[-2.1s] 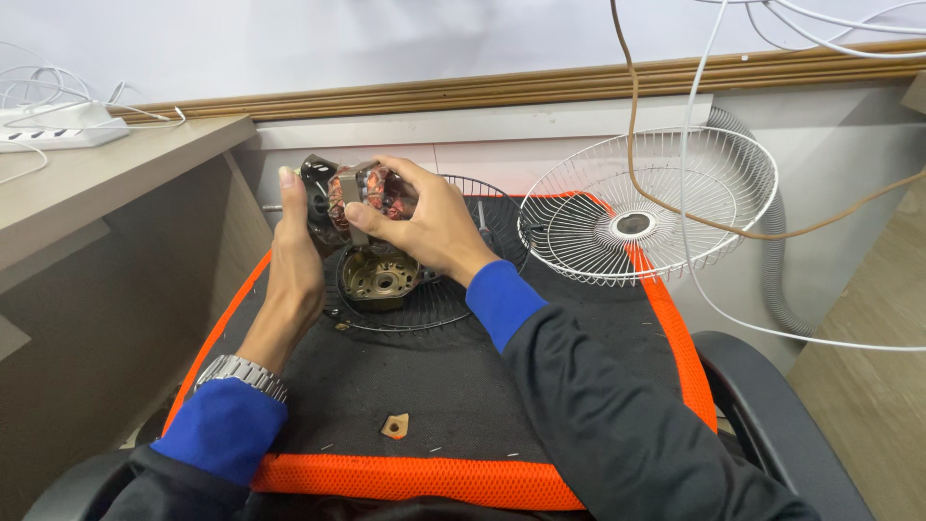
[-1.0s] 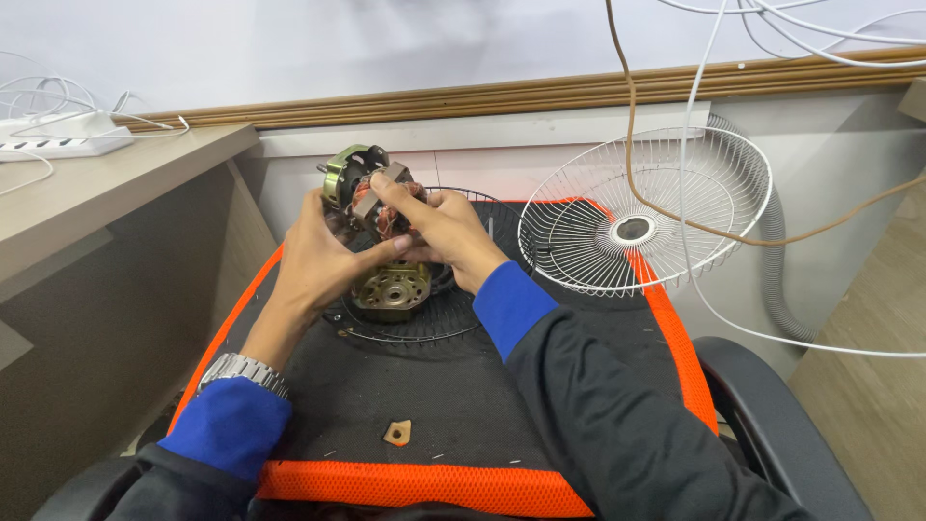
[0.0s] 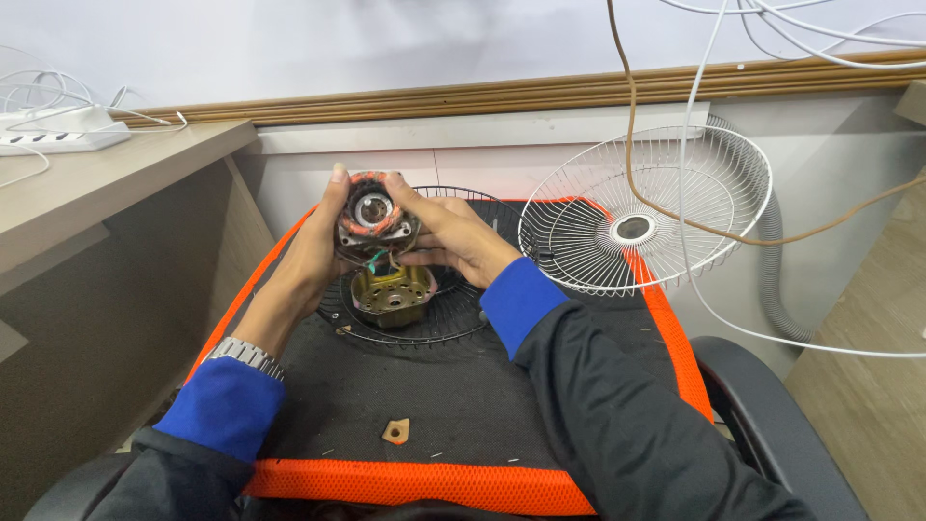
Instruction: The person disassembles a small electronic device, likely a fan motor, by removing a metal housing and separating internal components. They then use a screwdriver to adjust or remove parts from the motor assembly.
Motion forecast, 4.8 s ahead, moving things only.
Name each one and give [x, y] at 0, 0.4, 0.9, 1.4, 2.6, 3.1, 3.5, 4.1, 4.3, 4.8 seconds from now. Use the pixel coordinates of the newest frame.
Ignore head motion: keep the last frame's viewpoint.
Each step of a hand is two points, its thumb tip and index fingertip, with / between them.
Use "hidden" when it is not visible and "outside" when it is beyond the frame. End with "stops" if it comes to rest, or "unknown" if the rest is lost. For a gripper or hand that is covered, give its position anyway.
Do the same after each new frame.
fan motor with copper windings: [373, 214] [374, 217] [375, 215] [365, 208] [356, 217] [352, 202] [364, 209] [360, 219] [365, 223] [357, 216]
brass motor housing cover: [392, 295] [401, 297] [405, 298] [409, 300] [413, 311] stops
left hand: [333, 173]/[379, 196] [342, 170]/[389, 201] [343, 169]/[386, 199] [395, 229]/[324, 189] [315, 167]/[348, 177] [332, 145]/[353, 160] [336, 164]/[357, 181] [317, 162]/[354, 181] [329, 172]/[351, 189] [319, 165]/[358, 182]
right hand: [397, 178]/[384, 220] [393, 185]/[392, 227] [391, 184]/[399, 209] [385, 193]/[392, 185] [351, 251]/[378, 187] [344, 247]/[376, 168] [362, 206]/[384, 200] [350, 229]/[389, 211] [359, 217]/[383, 230] [345, 243]/[389, 209]

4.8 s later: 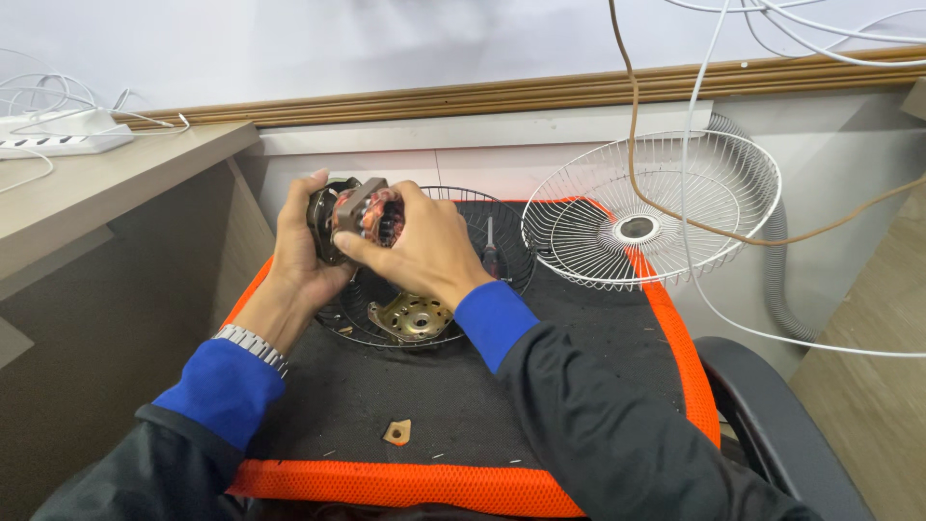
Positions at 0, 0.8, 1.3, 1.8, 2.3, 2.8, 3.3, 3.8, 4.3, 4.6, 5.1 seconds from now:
fan motor with copper windings: [357, 219] [351, 217] [350, 220] [343, 218] [361, 226] [351, 219] [340, 215] [346, 218] [336, 211] [341, 216] [347, 211]
left hand: [319, 168]/[358, 185] [318, 168]/[357, 184] [318, 172]/[354, 186] [317, 172]/[351, 187] [332, 175]/[361, 189] [317, 175]/[352, 186] [303, 173]/[341, 179] [306, 176]/[344, 175] [289, 169]/[326, 170] [298, 172]/[334, 162] [303, 172]/[348, 177]
right hand: [346, 245]/[390, 212] [359, 200]/[373, 246] [340, 253]/[382, 191] [344, 260]/[365, 176] [369, 201]/[367, 232] [342, 254]/[377, 193] [346, 262]/[358, 171] [359, 188]/[355, 228] [335, 262]/[355, 166] [351, 190]/[352, 239] [325, 242]/[365, 198]

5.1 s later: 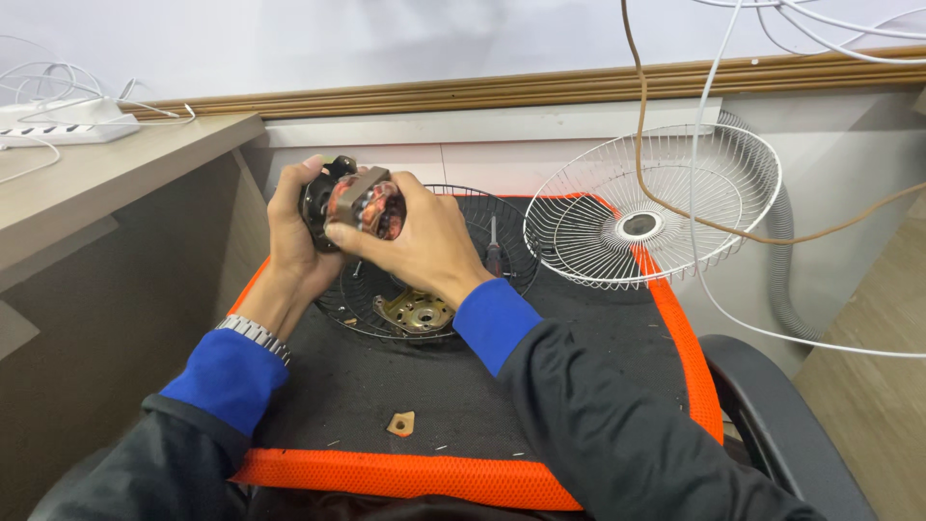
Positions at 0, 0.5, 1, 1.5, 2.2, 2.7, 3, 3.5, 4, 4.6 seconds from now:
fan motor with copper windings: [354, 204] [341, 207] [361, 218] [346, 206] [357, 208] [360, 203] [368, 212] [373, 200] [383, 200] [372, 205]
left hand: [312, 164]/[356, 170] [305, 161]/[346, 168] [329, 166]/[363, 176] [303, 161]/[344, 165] [319, 165]/[363, 161] [328, 161]/[370, 163] [347, 170]/[386, 158] [331, 155]/[387, 175] [348, 164]/[385, 170] [329, 167]/[372, 176]
right hand: [333, 234]/[373, 191] [343, 254]/[365, 162] [375, 180]/[369, 233] [343, 251]/[372, 160] [333, 225]/[381, 195] [332, 244]/[383, 168] [388, 177]/[375, 244] [347, 229]/[398, 169] [360, 218]/[394, 173] [344, 233]/[396, 197]

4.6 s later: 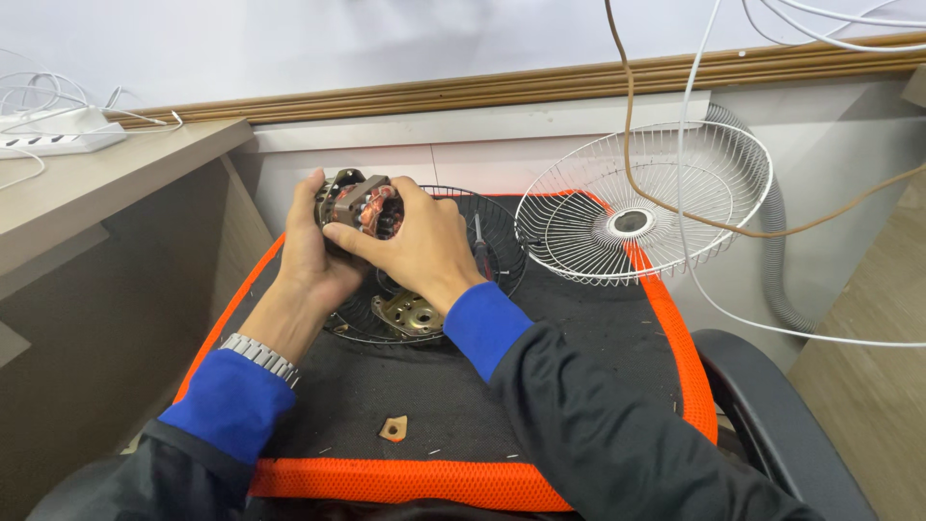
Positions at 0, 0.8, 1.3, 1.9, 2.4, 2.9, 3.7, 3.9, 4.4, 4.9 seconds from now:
fan motor with copper windings: [360, 210] [354, 211] [351, 211] [364, 206] [365, 209] [364, 209] [369, 213] [362, 208] [335, 196] [350, 215]
brass motor housing cover: [412, 313] [412, 313] [412, 313] [412, 313] [412, 313] [412, 313] [412, 313] [412, 313] [419, 302] [431, 256]
left hand: [316, 173]/[360, 180] [317, 168]/[355, 170] [312, 171]/[360, 188] [327, 166]/[374, 183] [327, 165]/[374, 190] [332, 164]/[377, 191] [339, 168]/[382, 199] [343, 175]/[379, 187] [322, 169]/[355, 175] [345, 183]/[369, 194]
right hand: [332, 239]/[385, 201] [366, 182]/[367, 244] [340, 220]/[360, 246] [357, 201]/[372, 217] [357, 199]/[371, 212] [355, 226]/[384, 213] [352, 232]/[377, 211] [354, 246]/[395, 198] [416, 281]/[427, 256] [444, 209]/[459, 210]

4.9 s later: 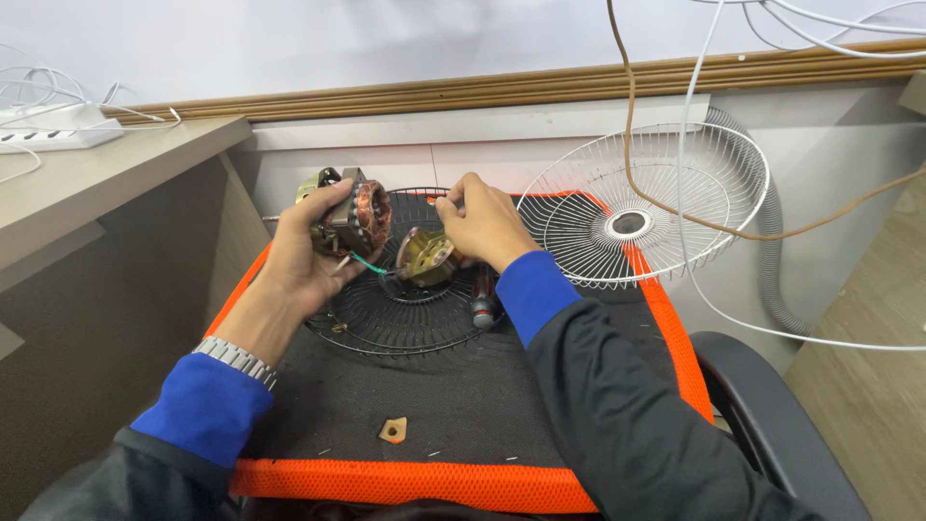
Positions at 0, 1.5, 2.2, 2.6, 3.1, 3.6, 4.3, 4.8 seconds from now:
fan motor with copper windings: [347, 214] [365, 230] [352, 227] [369, 229] [360, 226] stops
brass motor housing cover: [428, 256] [412, 308] [370, 300] [405, 308] stops
black and red screwdriver: [483, 297] [483, 297] [467, 230] [458, 190] [456, 145] [465, 169] [452, 172] [457, 182]
left hand: [343, 183]/[367, 194] [395, 223]/[343, 188] [364, 223]/[323, 189] [402, 244]/[355, 195] [385, 226]/[342, 189] [393, 226]/[344, 190] [393, 249]/[330, 194] [385, 254]/[339, 195]
right hand: [441, 209]/[457, 210] [460, 292]/[480, 259] [470, 201]/[498, 205] [460, 157]/[468, 157] [484, 113]/[497, 122] [501, 130]/[511, 136] [479, 148]/[494, 140] [487, 161]/[506, 162]

